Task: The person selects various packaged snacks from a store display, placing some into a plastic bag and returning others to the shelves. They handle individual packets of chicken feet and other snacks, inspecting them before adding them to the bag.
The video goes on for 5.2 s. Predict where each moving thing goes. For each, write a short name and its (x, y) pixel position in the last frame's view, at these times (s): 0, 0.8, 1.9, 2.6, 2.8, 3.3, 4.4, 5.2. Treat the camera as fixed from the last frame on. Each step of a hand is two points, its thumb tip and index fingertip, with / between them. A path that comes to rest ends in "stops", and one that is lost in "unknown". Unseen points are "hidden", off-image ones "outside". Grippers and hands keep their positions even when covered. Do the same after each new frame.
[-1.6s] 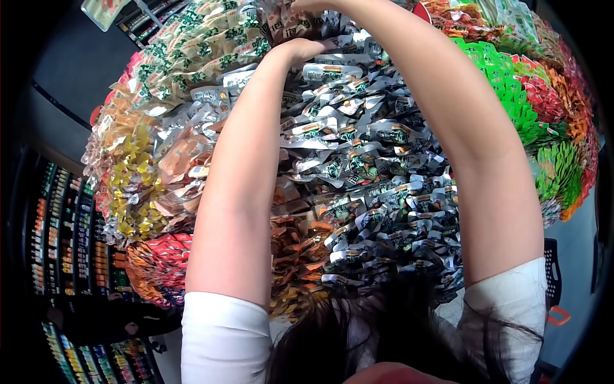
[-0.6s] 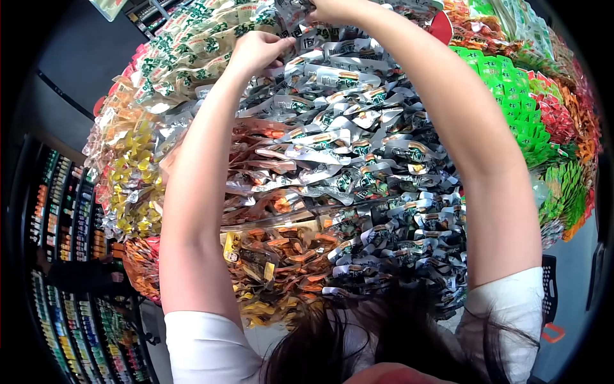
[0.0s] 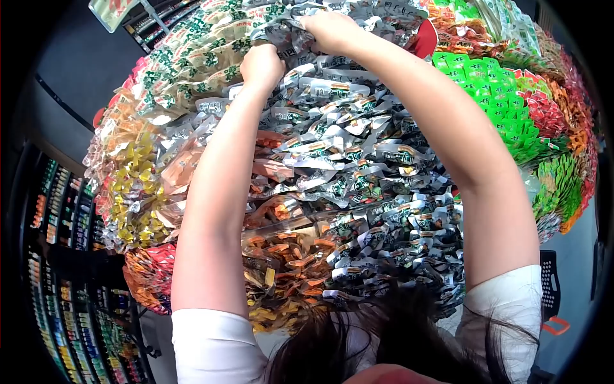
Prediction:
clear plastic bag: (531, 182) (531, 182) (531, 182) (534, 234) (533, 237) (529, 239) (541, 249) (539, 242)
left hand: (280, 62)/(273, 59) (287, 72)/(279, 72) (475, 100)/(483, 71) (504, 263)/(507, 255) (502, 274)/(509, 259) (491, 267)/(505, 252) (503, 249)/(508, 234) (495, 256)/(499, 237)
right hand: (314, 45)/(305, 27) (315, 46)/(314, 39) (525, 193)/(529, 176) (521, 250)/(521, 230) (524, 239)/(522, 234) (522, 259)/(522, 243) (531, 243)/(529, 235) (537, 245)/(534, 243)

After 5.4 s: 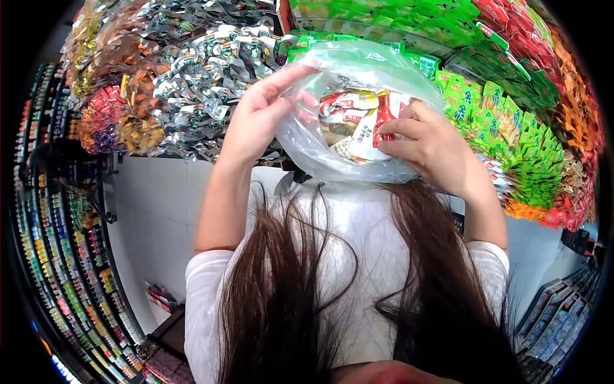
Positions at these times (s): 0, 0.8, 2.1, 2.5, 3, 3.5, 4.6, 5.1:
clear plastic bag: (355, 113) (364, 116) (358, 126) (361, 115) (371, 113) (370, 99) (165, 249) (131, 238)
green-label chicken feet packet: hidden hidden hidden hidden (363, 96) (363, 104) (119, 239) (93, 225)
orange-label salt-baked chicken packet: hidden hidden hidden hidden hidden hidden (107, 238) (89, 229)
red, white and yellow snack packet: (376, 127) (424, 119) hidden hidden hidden hidden hidden hidden
left hand: (293, 103)/(314, 71) (344, 107)/(326, 62) (324, 147)/(316, 76) (325, 124)/(322, 91) (333, 107)/(338, 90) (325, 75)/(322, 55) (122, 243)/(127, 226) (93, 228)/(95, 217)
right hand: (406, 155)/(390, 145) (457, 127)/(457, 126) (392, 166)/(372, 147) (390, 142)/(372, 121) (386, 117)/(383, 104) (383, 129)/(374, 111) (102, 236)/(100, 224) (90, 241)/(73, 216)

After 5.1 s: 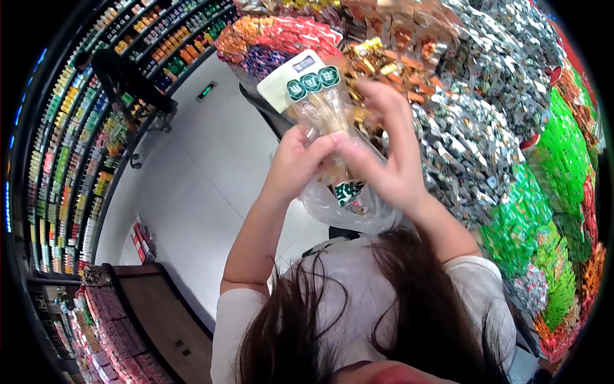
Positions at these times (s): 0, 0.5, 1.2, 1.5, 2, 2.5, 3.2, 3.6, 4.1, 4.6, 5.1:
clear plastic bag: (347, 197) (334, 41) (331, 55) (326, 54) (330, 49) (325, 41) (323, 35) (325, 39) (323, 38) (325, 46) (328, 48)
green-label chicken feet packet: (328, 130) outside (369, 5) (360, 2) (359, 7) (336, 13) (332, 20) (334, 24) (334, 24) (349, 26) (346, 16)
orange-label salt-baked chicken packet: (302, 123) outside (338, 4) (333, 11) (334, 15) (327, 11) (324, 11) (327, 13) (322, 12) (333, 18) (334, 15)
left hand: (336, 134)/(341, 125) outside/(342, 1) outside/(345, 5) (338, 7)/(343, 13) (342, 8)/(350, 11) outside/(345, 7) (337, 15)/(345, 10) (340, 16)/(348, 13) (337, 13)/(343, 10) (319, 15)/(337, 15) (335, 13)/(347, 22)
right hand: (345, 146)/(362, 85) (349, 20)/outside (369, 4)/(370, 1) (362, 2)/outside (363, 5)/(362, 4) (336, 23)/(329, 14) (343, 3)/(348, 5) (344, 8)/(353, 7) (333, 18)/(348, 8) (347, 14)/(360, 8) (342, 5)/outside

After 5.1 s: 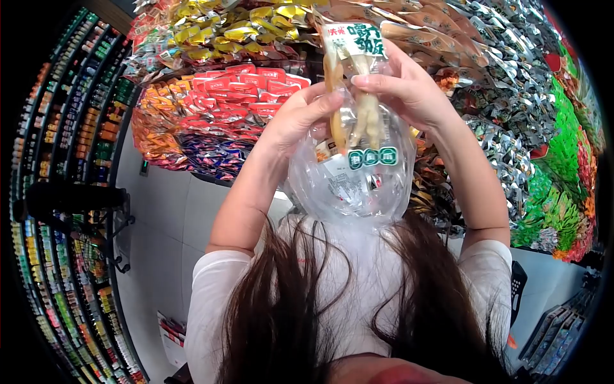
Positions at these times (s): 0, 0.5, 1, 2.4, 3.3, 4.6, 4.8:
clear plastic bag: (350, 171) (346, 175) (348, 174) (159, 177) (150, 134) (159, 139) (162, 142)
green-label chicken feet packet: (365, 96) (398, 80) (389, 75) hidden outside outside outside
orange-label salt-baked chicken packet: (333, 91) (340, 82) (341, 85) (99, 158) (107, 113) (112, 120) (115, 122)
left hand: (339, 91)/(349, 89) (336, 88)/(340, 88) (338, 84)/(347, 87) (80, 157)/(91, 130) (95, 110)/(108, 90) (97, 119)/(112, 99) (99, 119)/(114, 100)
right hand: (359, 80)/(348, 45) (383, 50)/(380, 40) (368, 46)/(369, 31) unknown

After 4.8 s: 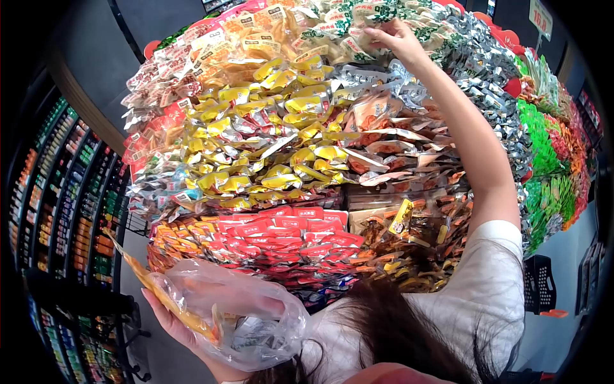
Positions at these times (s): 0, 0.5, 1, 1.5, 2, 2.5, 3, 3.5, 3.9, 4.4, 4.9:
clear plastic bag: (240, 314) (239, 315) (239, 310) (241, 302) (243, 299) (242, 299) (237, 309) (234, 305) (232, 312) (233, 308) (229, 308)
green-label chicken feet packet: (374, 23) (379, 33) (370, 45) (366, 32) (369, 31) (370, 28) (370, 28) (370, 28) (370, 28) hidden hidden
orange-label salt-baked chicken packet: (168, 296) (168, 297) (168, 289) (172, 281) (177, 276) (179, 276) (174, 289) stops
left hand: (145, 293)/(156, 268) (146, 292)/(156, 271) (151, 290)/(158, 261) (149, 279)/(162, 257) (154, 269)/(170, 247) (153, 271)/(169, 248) (149, 280)/(163, 259) (149, 277)/(163, 255) (148, 286)/(160, 263) stops
right hand: (370, 30)/(371, 24) (363, 44)/(378, 42) (366, 62)/(373, 53) (364, 48)/(371, 51) (376, 48)/(385, 46) (380, 58)/(389, 55) (323, 22)/(301, 16) (335, 26)/(332, 24) (340, 46)/(350, 25) (315, 37)/(300, 33) (323, 34)/(322, 29)

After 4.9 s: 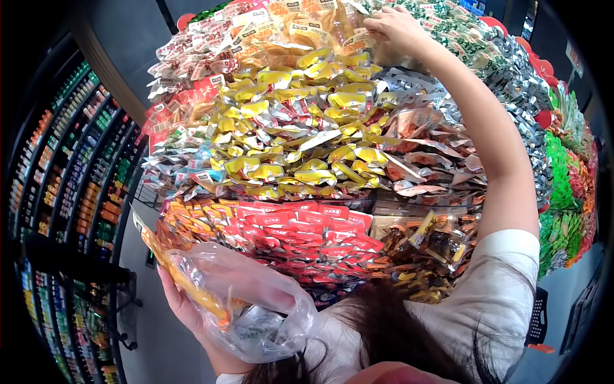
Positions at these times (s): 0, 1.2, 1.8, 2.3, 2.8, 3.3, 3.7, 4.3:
clear plastic bag: (246, 302) (248, 303) (263, 305) (263, 301) (253, 294) (244, 296) (242, 294) (237, 307)
orange-label salt-baked chicken packet: (186, 276) (186, 274) (227, 223) (233, 222) (260, 43) (330, 22) stops
left hand: (159, 266)/(176, 246) (158, 266)/(174, 246) (213, 226)/(239, 225) (217, 220)/(237, 213) (191, 229)/(218, 207) (185, 250)/(196, 228) (185, 249)/(193, 235) (177, 267)/(186, 252)
right hand: (375, 32)/(374, 27) (375, 36)/(363, 25) (250, 142)/(250, 121) (235, 230)/(247, 209) (256, 19)/(265, 31) (329, 21)/(332, 23) (339, 32)/(348, 32) (332, 31)/(344, 26)

